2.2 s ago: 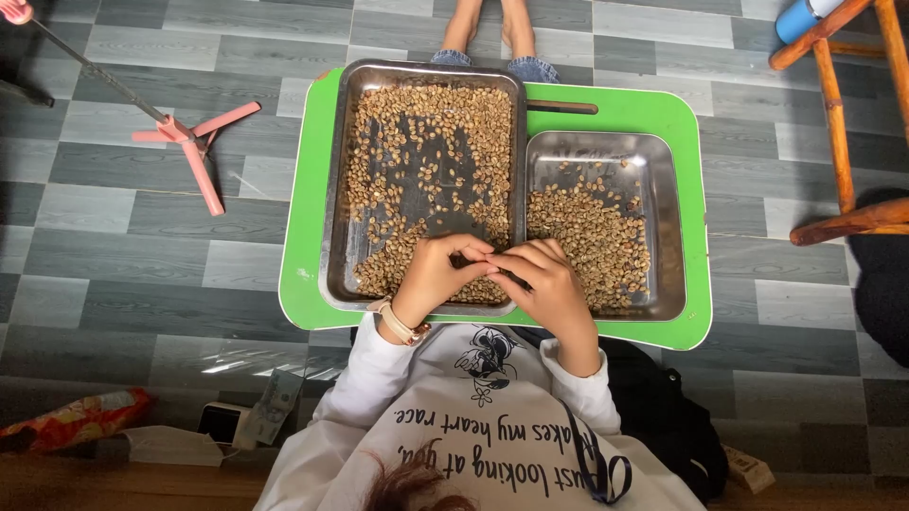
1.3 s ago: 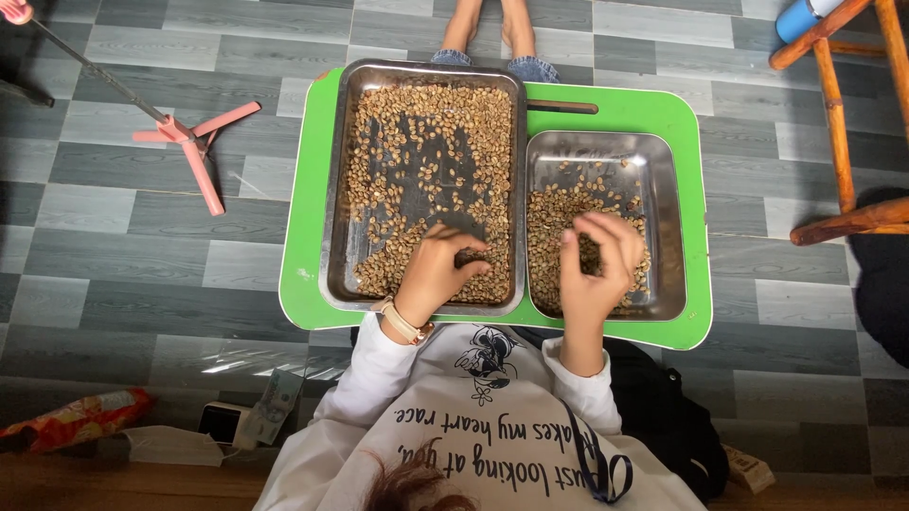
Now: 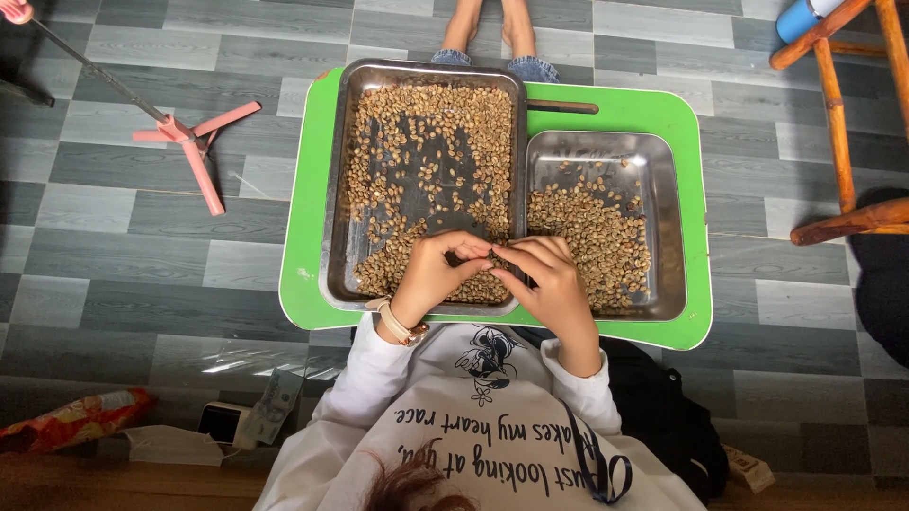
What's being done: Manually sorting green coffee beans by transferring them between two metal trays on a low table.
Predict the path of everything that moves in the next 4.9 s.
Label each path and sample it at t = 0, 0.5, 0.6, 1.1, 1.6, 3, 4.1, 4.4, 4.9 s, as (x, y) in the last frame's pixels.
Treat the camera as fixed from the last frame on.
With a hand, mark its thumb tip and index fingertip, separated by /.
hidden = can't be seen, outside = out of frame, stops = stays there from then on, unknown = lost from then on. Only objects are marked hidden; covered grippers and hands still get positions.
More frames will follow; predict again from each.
green coffee bean: hidden hidden hidden hidden hidden hidden (489, 263) (488, 269) (511, 261)
left hand: (488, 268)/(491, 251) (494, 272)/(494, 241) (494, 272)/(495, 242) (493, 273)/(496, 249) (483, 270)/(480, 249) (495, 279)/(496, 249) (484, 274)/(489, 261) (493, 280)/(494, 237) (500, 283)/(501, 256)
right hand: (495, 268)/(492, 250) (496, 268)/(490, 260) (494, 269)/(490, 260) (494, 270)/(492, 267) (578, 230)/(632, 202) (497, 266)/(494, 265) (543, 237)/(546, 225) (487, 280)/(486, 267) (512, 256)/(509, 254)

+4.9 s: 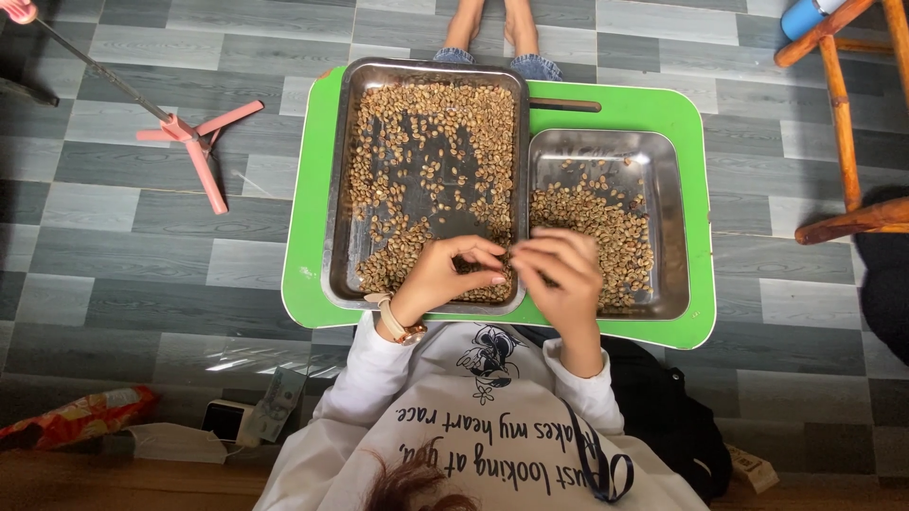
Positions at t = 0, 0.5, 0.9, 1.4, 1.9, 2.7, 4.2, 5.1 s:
green coffee bean: hidden hidden (500, 267) (489, 277) (525, 250) hidden hidden hidden
left hand: (502, 282)/(503, 255) (492, 278)/(495, 263) (495, 274)/(498, 266) (489, 286)/(494, 268) (496, 271)/(504, 245) (487, 263)/(490, 260) (491, 264)/(506, 230) (496, 267)/(497, 244)
right hand: (515, 255)/(512, 253) (573, 231)/(575, 219) (523, 252)/(523, 243) (491, 281)/(488, 277) (528, 250)/(531, 246) (536, 245)/(534, 237) (562, 234)/(560, 229) (496, 269)/(494, 256)

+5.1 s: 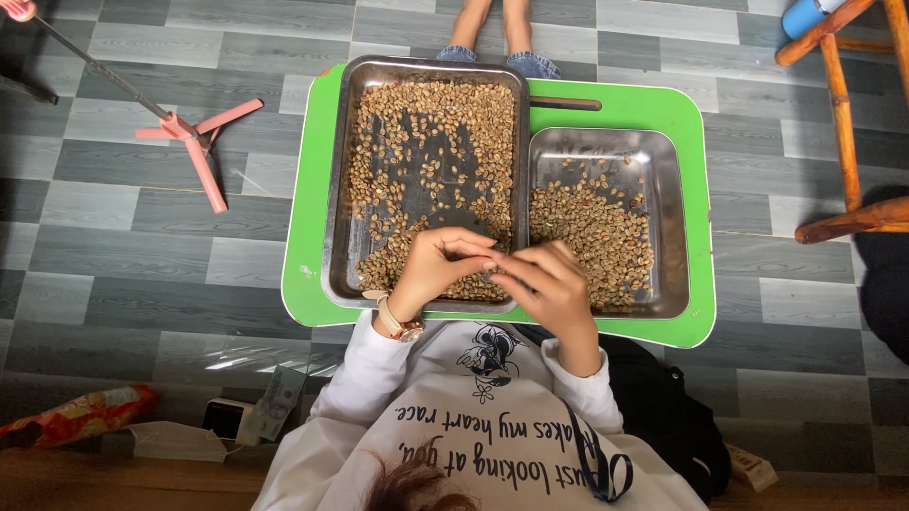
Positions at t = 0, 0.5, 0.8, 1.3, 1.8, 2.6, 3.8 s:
left hand: (496, 268)/(497, 244) (495, 278)/(502, 244) (488, 267)/(507, 231) (478, 276)/(507, 226) (485, 278)/(498, 241) (490, 276)/(498, 253) (481, 275)/(486, 263)
right hand: (496, 269)/(494, 257) (499, 264)/(491, 267) (504, 257)/(493, 267) (501, 260)/(496, 265) (539, 237)/(555, 219) (492, 274)/(487, 263) (552, 233)/(563, 214)

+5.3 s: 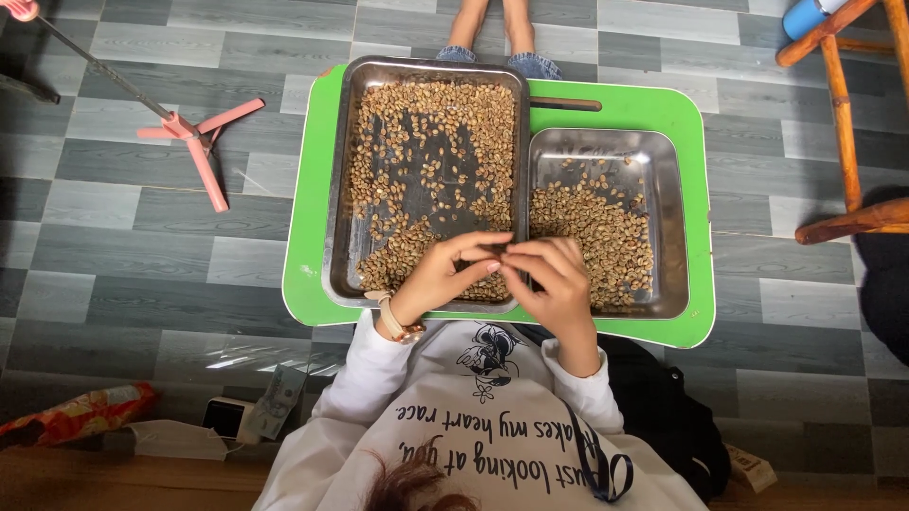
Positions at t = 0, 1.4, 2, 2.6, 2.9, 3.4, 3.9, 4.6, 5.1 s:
green coffee bean: hidden hidden hidden hidden (490, 252) (486, 274) (512, 253) hidden hidden
left hand: (494, 268)/(510, 235) (494, 282)/(501, 249) (488, 245)/(489, 226) (479, 268)/(480, 260) (487, 262)/(490, 250) (493, 287)/(500, 247) (500, 276)/(499, 231) (482, 268)/(487, 260) (492, 281)/(496, 246)
right hand: (502, 263)/(503, 261) (496, 269)/(492, 268) (554, 243)/(548, 241) (563, 238)/(551, 234) (531, 246)/(527, 238) (489, 281)/(486, 273) (519, 255)/(516, 252) (543, 241)/(534, 223) (490, 275)/(488, 270)

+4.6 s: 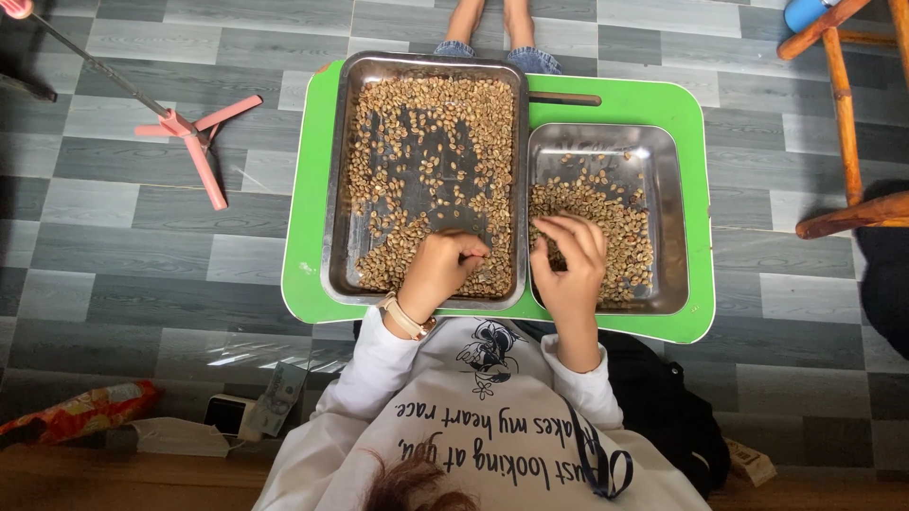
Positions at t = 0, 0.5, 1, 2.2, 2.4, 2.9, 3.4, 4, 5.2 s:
left hand: (481, 266)/(486, 258) (490, 279)/(495, 244) (492, 273)/(497, 244) (490, 275)/(499, 241) (489, 265)/(502, 229) (489, 282)/(500, 255) (490, 273)/(498, 260) (496, 269)/(504, 244) (489, 269)/(490, 250)
right hand: (542, 238)/(533, 220) (489, 273)/(487, 268) (566, 230)/(560, 230) (490, 271)/(488, 262) (504, 255)/(503, 253) (554, 231)/(550, 227) (531, 241)/(527, 237) (511, 251)/(508, 250) (488, 268)/(487, 251)

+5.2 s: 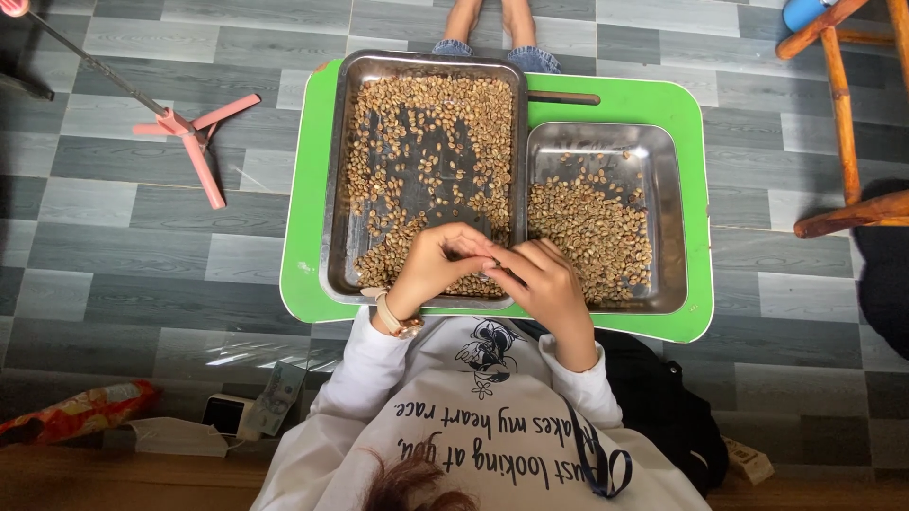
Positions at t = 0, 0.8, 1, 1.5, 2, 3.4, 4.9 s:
green coffee bean: (490, 258) (484, 277) (487, 275) hidden hidden hidden hidden
green coffee bean: hidden hidden hidden hidden (488, 246) (513, 255) hidden
left hand: (489, 267)/(490, 248) (492, 295)/(497, 247) (492, 290)/(496, 248) (487, 258)/(484, 222) (488, 258)/(490, 245) (490, 279)/(489, 252) (499, 291)/(508, 255)
right hand: (488, 266)/(487, 249) (493, 282)/(483, 278) (496, 274)/(487, 273) (566, 206)/(586, 187) (537, 225)/(542, 214) (515, 257)/(516, 248) (491, 277)/(491, 275)

